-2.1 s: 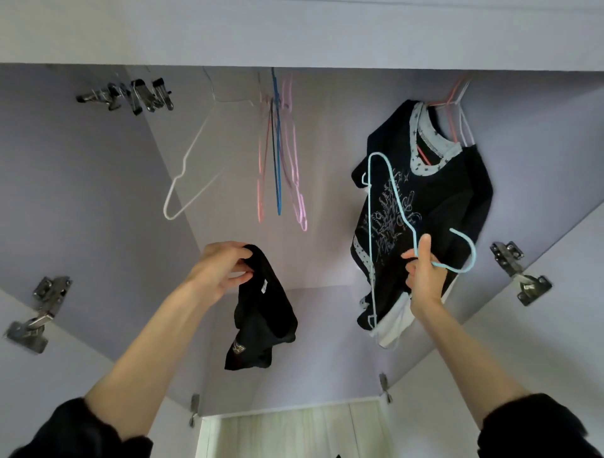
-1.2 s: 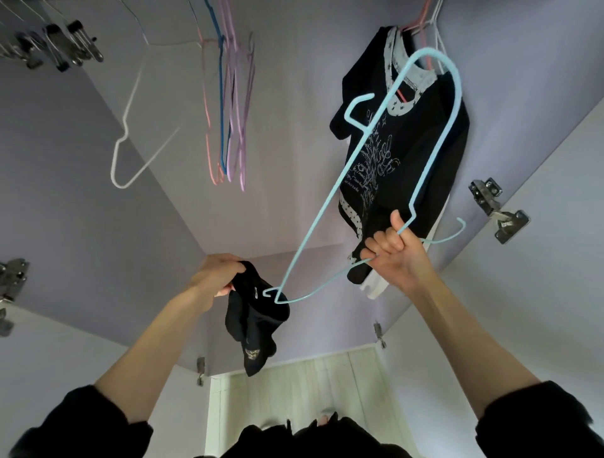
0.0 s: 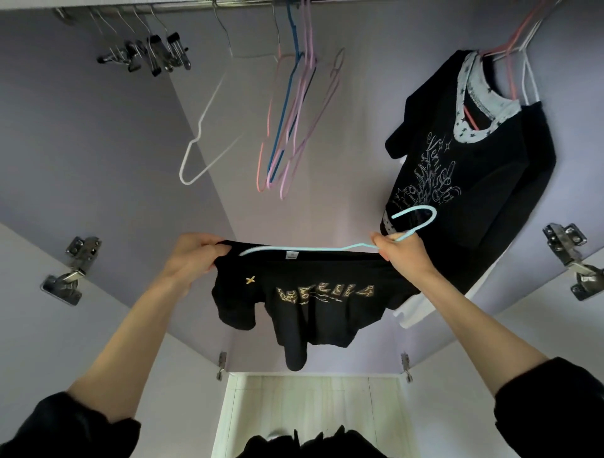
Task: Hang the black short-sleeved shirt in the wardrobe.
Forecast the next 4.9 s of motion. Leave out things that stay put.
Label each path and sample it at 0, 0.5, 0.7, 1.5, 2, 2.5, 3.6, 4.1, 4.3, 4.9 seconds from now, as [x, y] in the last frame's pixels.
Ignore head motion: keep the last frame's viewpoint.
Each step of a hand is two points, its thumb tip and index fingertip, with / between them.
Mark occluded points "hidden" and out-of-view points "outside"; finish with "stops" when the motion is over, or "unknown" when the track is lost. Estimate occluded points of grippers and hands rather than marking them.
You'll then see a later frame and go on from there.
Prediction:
black short-sleeved shirt with gold lettering: [307, 297] [314, 303] [309, 301] [310, 304] [316, 298] [401, 335] [425, 161] [439, 164] [451, 170] [448, 169]
light blue hanger: [354, 247] [333, 238] [325, 237] [305, 218] [332, 230] [407, 254] [485, 65] [502, 65] [512, 57] [556, 47]
left hand: [229, 247]/[235, 246] [281, 253]/[283, 248] [276, 249]/[279, 241] [249, 239]/[258, 236] [273, 238]/[283, 241] [326, 245]/[339, 240] [343, 81]/outside [347, 86]/outside [347, 90]/outside [474, 238]/[502, 188]
right hand: [373, 235]/[392, 254] [328, 217]/[347, 251] [320, 219]/[337, 250] [360, 242]/[357, 234] [348, 233]/[338, 232] [409, 266]/[393, 265] [474, 61]/[456, 60] [487, 80]/[475, 83] [503, 89]/[503, 77] [603, 250]/[593, 222]

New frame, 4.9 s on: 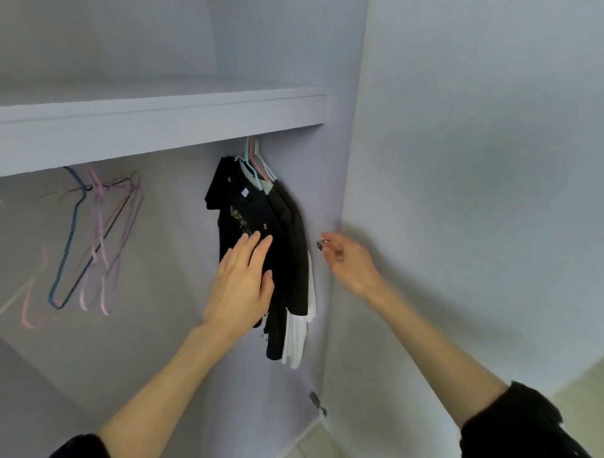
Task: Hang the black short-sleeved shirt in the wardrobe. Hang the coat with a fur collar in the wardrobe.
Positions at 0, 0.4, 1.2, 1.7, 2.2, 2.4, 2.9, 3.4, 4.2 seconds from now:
left hand: [266, 270]/[265, 237] [483, 436]/[491, 408] unknown
right hand: [326, 248]/[318, 236] outside unknown

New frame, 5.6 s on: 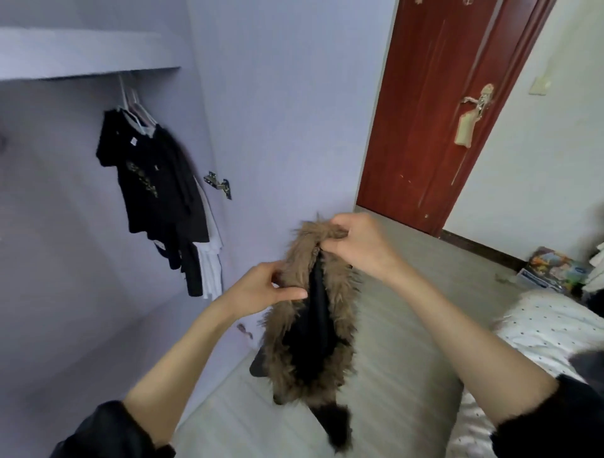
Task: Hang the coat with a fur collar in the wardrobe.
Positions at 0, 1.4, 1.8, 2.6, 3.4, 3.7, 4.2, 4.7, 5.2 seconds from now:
black coat with fur collar: [310, 326] [46, 290] outside outside [22, 283] [37, 282] [53, 295] [53, 279] [66, 268]
pink hanger: hidden outside outside outside [55, 164] [69, 171] [143, 215] [149, 210] [79, 239]
left hand: [306, 293]/[297, 286] outside outside outside outside outside [6, 269]/[12, 269] [17, 257]/[23, 252] outside
right hand: [324, 246]/[328, 248] [95, 233]/[91, 222] [25, 216]/[23, 224] outside [54, 153]/[50, 160] [83, 158]/[97, 179] [166, 210]/[163, 216] [126, 204]/[127, 209] [98, 213]/[113, 227]

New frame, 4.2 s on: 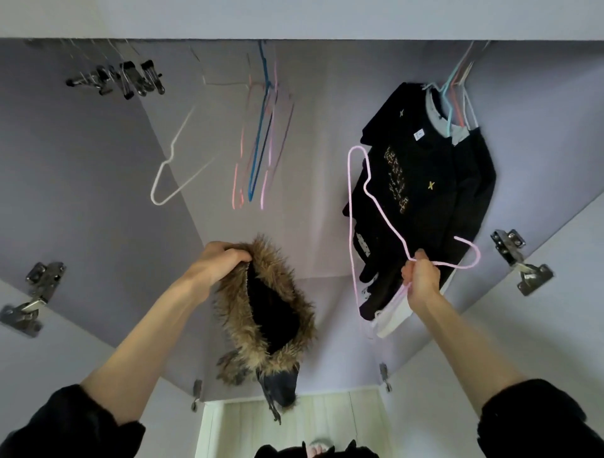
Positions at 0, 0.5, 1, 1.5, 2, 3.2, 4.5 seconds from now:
black coat with fur collar: [267, 316] [270, 307] [289, 297] [290, 286] [290, 293] [279, 301] [384, 348]
pink hanger: [387, 246] [408, 263] [316, 252] [313, 248] [308, 240] [263, 238] [374, 277]
left hand: [249, 258]/[253, 256] [261, 254]/[268, 252] [212, 237]/[219, 227] [198, 251]/[211, 244] [221, 244]/[222, 241] [210, 255]/[221, 251] [290, 245]/[308, 238]
right hand: [415, 251]/[410, 261] [379, 229]/[384, 249] [346, 225]/[353, 253] [336, 210]/[349, 237] [297, 211]/[320, 237] [342, 225]/[339, 224] [379, 279]/[362, 274]

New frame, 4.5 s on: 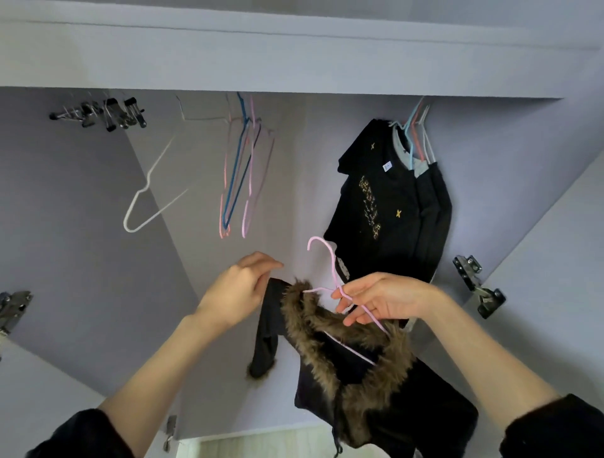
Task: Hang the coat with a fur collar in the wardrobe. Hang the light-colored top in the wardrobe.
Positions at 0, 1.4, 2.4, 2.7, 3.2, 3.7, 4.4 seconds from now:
black coat with fur collar: [363, 373] [351, 232] [365, 242] [363, 246] [363, 246] hidden hidden
pink hanger: [342, 302] [381, 141] [409, 127] [409, 127] hidden hidden hidden
left hand: [262, 271]/[279, 263] [280, 138]/[330, 64] [313, 204]/[331, 159] [356, 253]/[373, 235] outside unknown
right hand: [348, 304]/[331, 299] [377, 147]/[371, 132] [408, 168]/[406, 149] [434, 256]/[426, 243] outside unknown

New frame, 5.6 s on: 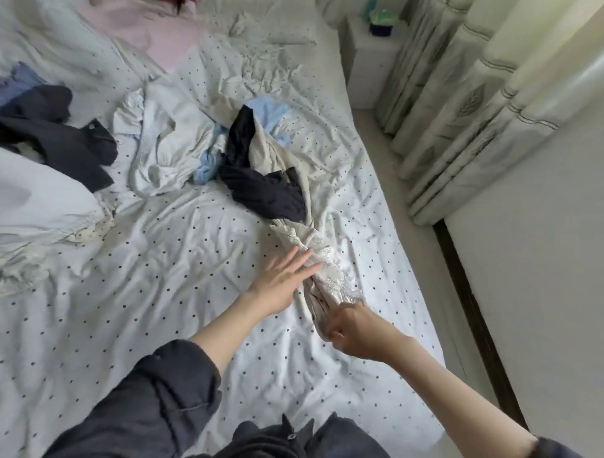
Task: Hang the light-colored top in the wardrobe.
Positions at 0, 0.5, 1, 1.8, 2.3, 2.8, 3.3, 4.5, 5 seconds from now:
light-colored cream top: [319, 274] [321, 291] [315, 209] [341, 140] [379, 198] [350, 269] [370, 250] [373, 233] [244, 141]
left hand: [274, 280]/[322, 256] [321, 308]/[314, 306] [267, 204]/[265, 202] [174, 76]/[186, 71] [312, 194]/[312, 206] [332, 190]/[323, 195] [319, 211]/[325, 205] [304, 185]/[309, 181] outside
right hand: [335, 329]/[326, 337] [342, 313]/[351, 295] [363, 200]/[360, 188] outside [494, 89]/[504, 72] [340, 214]/[338, 207] [420, 181]/[406, 178] [418, 192]/[427, 186] [279, 42]/[290, 42]

